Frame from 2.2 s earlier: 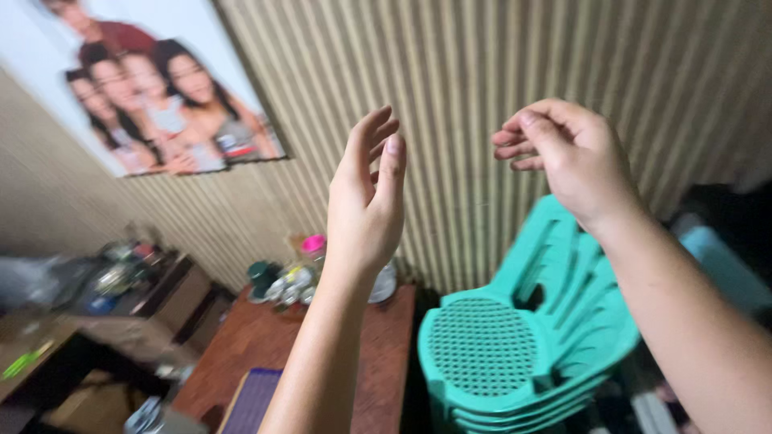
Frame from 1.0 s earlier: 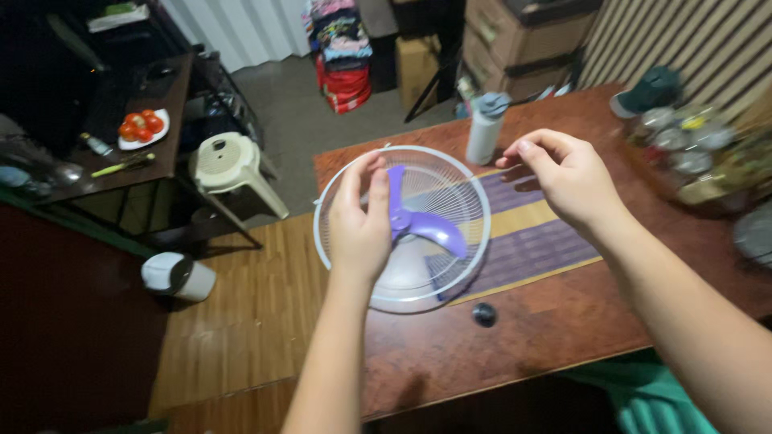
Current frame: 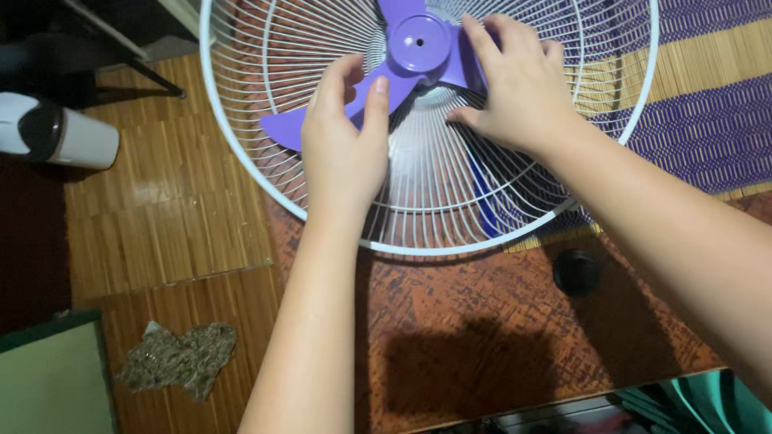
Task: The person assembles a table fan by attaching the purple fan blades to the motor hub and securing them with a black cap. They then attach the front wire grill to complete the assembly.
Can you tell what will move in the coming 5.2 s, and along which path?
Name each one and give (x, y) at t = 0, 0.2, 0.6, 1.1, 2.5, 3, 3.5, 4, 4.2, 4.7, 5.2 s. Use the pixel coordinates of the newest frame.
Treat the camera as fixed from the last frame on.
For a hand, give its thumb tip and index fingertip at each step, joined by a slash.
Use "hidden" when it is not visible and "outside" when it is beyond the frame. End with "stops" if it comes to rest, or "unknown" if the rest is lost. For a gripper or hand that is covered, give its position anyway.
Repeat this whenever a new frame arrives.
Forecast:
purple three-blade fan propeller: (420, 46) (420, 57) (463, 76) (628, 116) outside outside hidden hidden hidden hidden hidden
round black fan cap: (577, 272) (577, 272) (577, 272) (577, 272) outside hidden hidden hidden hidden hidden hidden
left hand: (381, 84)/(358, 58) (398, 86)/(377, 61) (426, 117)/(407, 84) (588, 228)/(586, 207) outside unknown
right hand: (452, 121)/(469, 19) (463, 102)/(474, 24) (523, 120)/(557, 47) (670, 172)/(736, 130) outside unknown

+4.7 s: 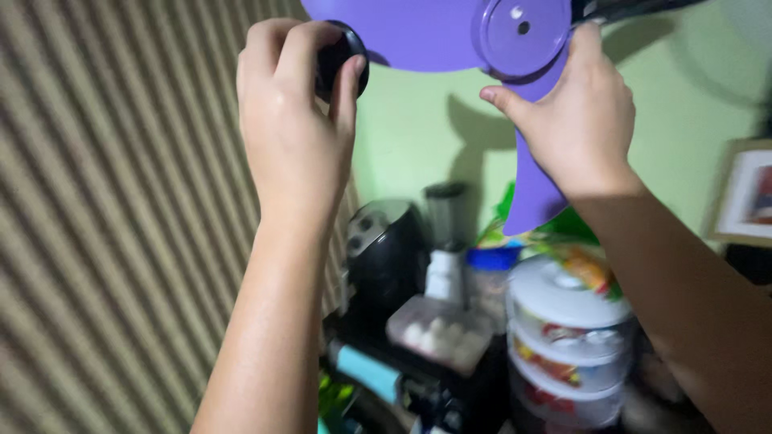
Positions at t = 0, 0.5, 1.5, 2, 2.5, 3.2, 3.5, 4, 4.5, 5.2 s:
purple three-blade fan propeller: (522, 30) outside outside outside outside outside outside outside outside outside
round black fan cap: (340, 60) outside outside outside outside outside outside outside outside outside
left hand: (353, 71)/(332, 50) outside outside outside outside outside outside outside outside outside
right hand: (493, 100)/(560, 56) (771, 23)/outside outside outside outside outside outside outside outside outside

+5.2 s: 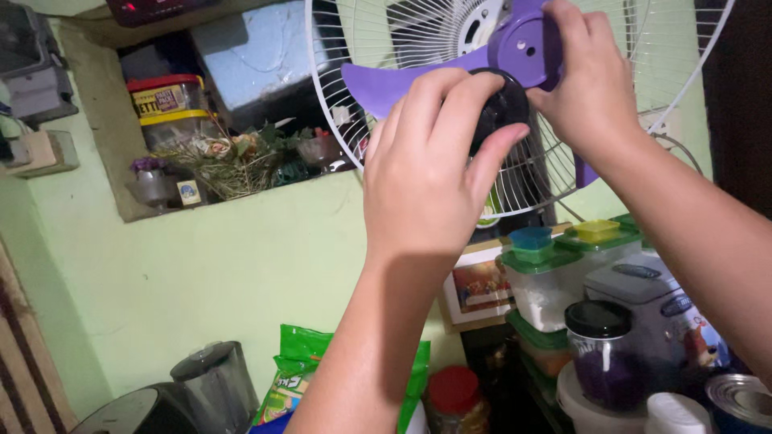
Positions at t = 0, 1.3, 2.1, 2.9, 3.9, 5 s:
purple three-blade fan propeller: (526, 51) (507, 50) (501, 51) (503, 47) (513, 41) (516, 41)
round black fan cap: (493, 111) (507, 89) (525, 57) (518, 51) (523, 45) (518, 45)
left hand: (519, 132)/(487, 93) (523, 123)/(507, 72) (527, 83)/(516, 33) (523, 76)/(509, 30) (518, 70)/(503, 41) (538, 21)/(490, 35)
right hand: (529, 93)/(551, 8) (528, 73)/(528, 8) (514, 72)/(526, 11) (529, 79)/(524, 6) (525, 70)/(532, 6) (531, 75)/(540, 8)

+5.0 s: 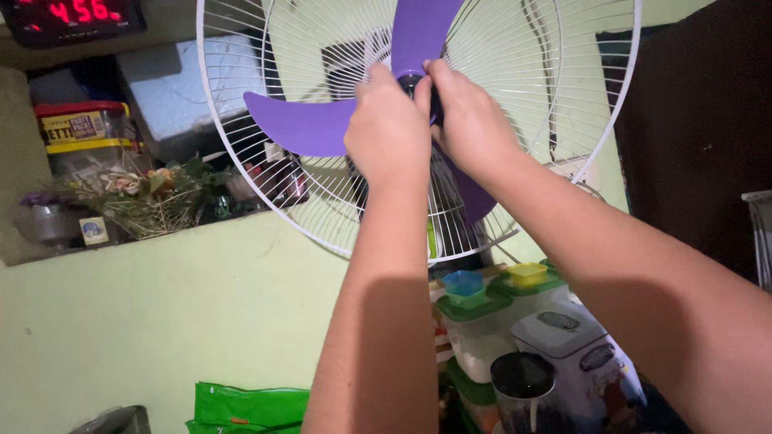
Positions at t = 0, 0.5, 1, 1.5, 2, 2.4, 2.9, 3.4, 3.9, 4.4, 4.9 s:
round black fan cap: (413, 98) (413, 95) (411, 84) (404, 93) (415, 95) (423, 97) (423, 88) (421, 87) (416, 94) (431, 94) (424, 82)
left hand: (427, 78)/(387, 87) (401, 78)/(377, 62) (420, 105)/(423, 89) (414, 72)/(376, 89) (432, 108)/(440, 83) (429, 103)/(411, 66) (439, 99)/(404, 65) (420, 97)/(416, 81) (436, 90)/(396, 87) (428, 105)/(425, 87) (437, 89)/(404, 85)
right hand: (430, 125)/(430, 67) (428, 128)/(432, 61) (425, 113)/(426, 59) (422, 123)/(424, 61) (419, 106)/(428, 53) (426, 113)/(430, 59) (435, 99)/(424, 54) (435, 117)/(418, 53) (434, 105)/(420, 59) (439, 120)/(427, 59) (434, 98)/(428, 49)

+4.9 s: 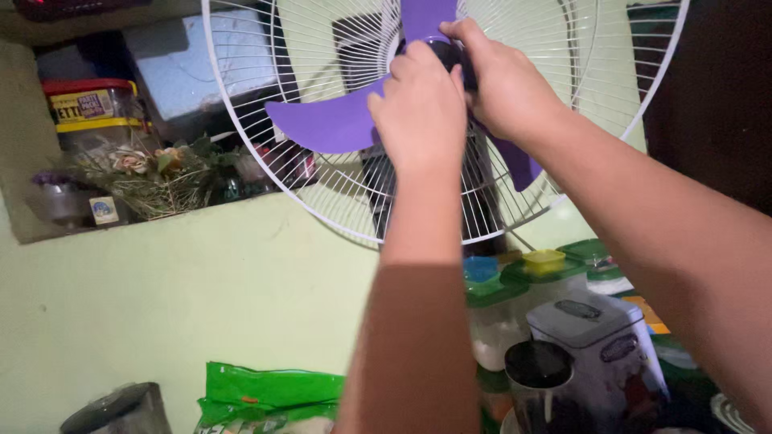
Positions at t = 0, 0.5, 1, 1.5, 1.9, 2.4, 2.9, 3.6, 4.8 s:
left hand: (455, 70)/(420, 66) (444, 86)/(429, 58) (449, 54)/(434, 79) (443, 72)/(399, 60) (450, 53)/(410, 75) (454, 45)/(415, 52) (458, 55)/(421, 85) (407, 81)/(397, 63) (456, 90)/(416, 71)
right hand: (452, 80)/(446, 25) (451, 101)/(443, 31) (449, 76)/(444, 27) (443, 85)/(437, 41) (445, 84)/(441, 30) (451, 85)/(449, 25) (457, 67)/(455, 34) (451, 103)/(446, 26) (456, 100)/(454, 35)

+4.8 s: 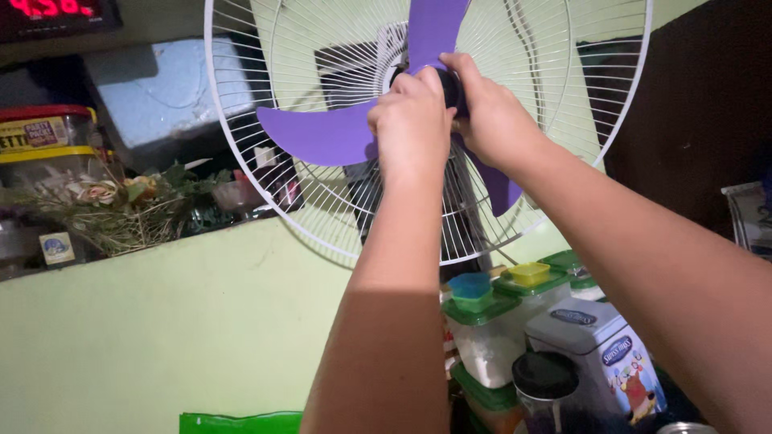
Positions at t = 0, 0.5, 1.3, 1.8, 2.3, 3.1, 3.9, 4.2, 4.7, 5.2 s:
left hand: (448, 111)/(409, 93) (449, 82)/(409, 101) (422, 92)/(406, 71) (444, 95)/(408, 100) (431, 72)/(432, 112) (433, 70)/(408, 110) (421, 93)/(406, 77) (445, 108)/(403, 85) (358, 68)/(352, 108) (249, 164)/(250, 164)
right hand: (449, 120)/(447, 59) (443, 96)/(439, 52) (434, 115)/(440, 52) (445, 107)/(444, 58) (434, 118)/(453, 50) (438, 102)/(445, 51) (452, 111)/(445, 52) (450, 124)/(444, 57) stops

